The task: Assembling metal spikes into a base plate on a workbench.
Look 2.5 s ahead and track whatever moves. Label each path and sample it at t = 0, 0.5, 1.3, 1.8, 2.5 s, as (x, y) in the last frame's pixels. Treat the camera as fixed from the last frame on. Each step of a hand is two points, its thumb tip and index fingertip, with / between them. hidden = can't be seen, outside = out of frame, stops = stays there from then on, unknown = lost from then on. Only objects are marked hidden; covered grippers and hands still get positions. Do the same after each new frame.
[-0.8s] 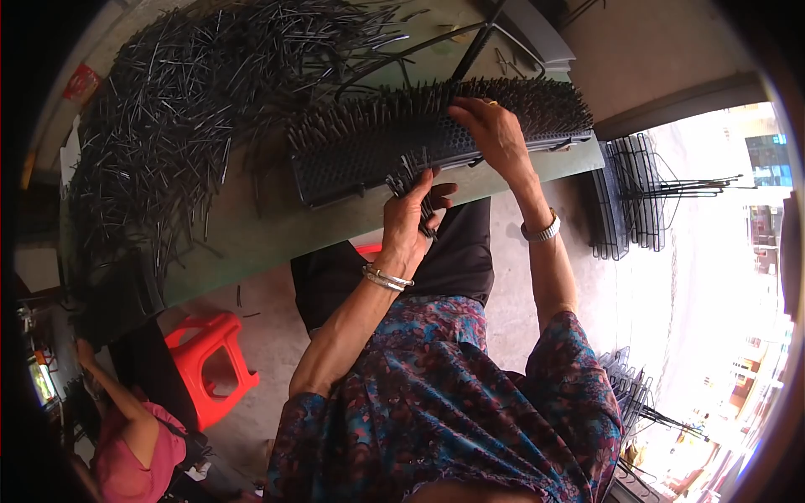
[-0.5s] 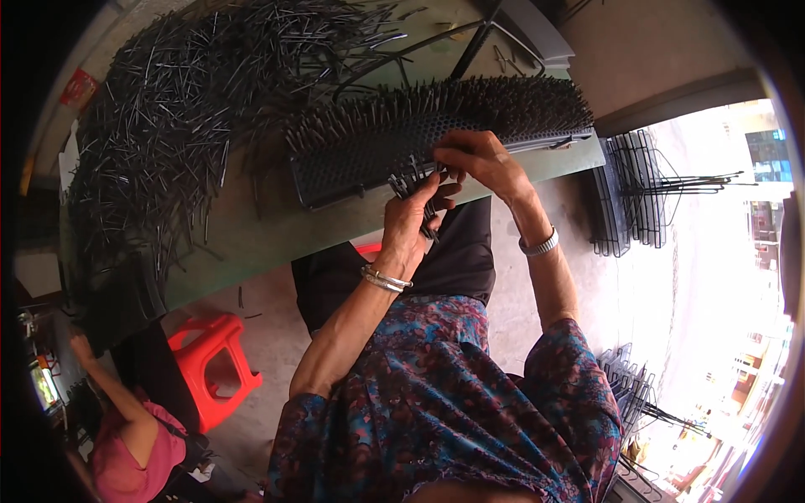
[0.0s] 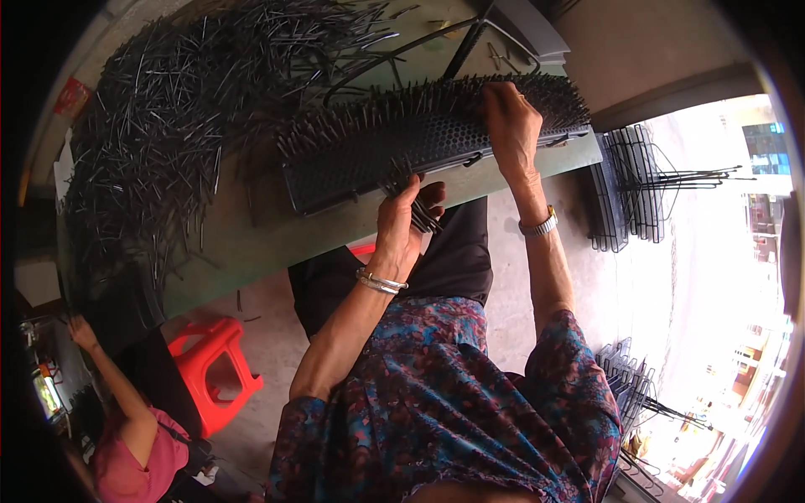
left hand: (413, 173)/(422, 175) (414, 177)/(428, 182) (431, 181)/(443, 187) (435, 187)/(444, 187) (440, 185)/(447, 196)
right hand: (489, 92)/(490, 88) (477, 92)/(477, 88) (440, 161)/(432, 154) (450, 162)/(443, 162) (456, 163)/(450, 166)

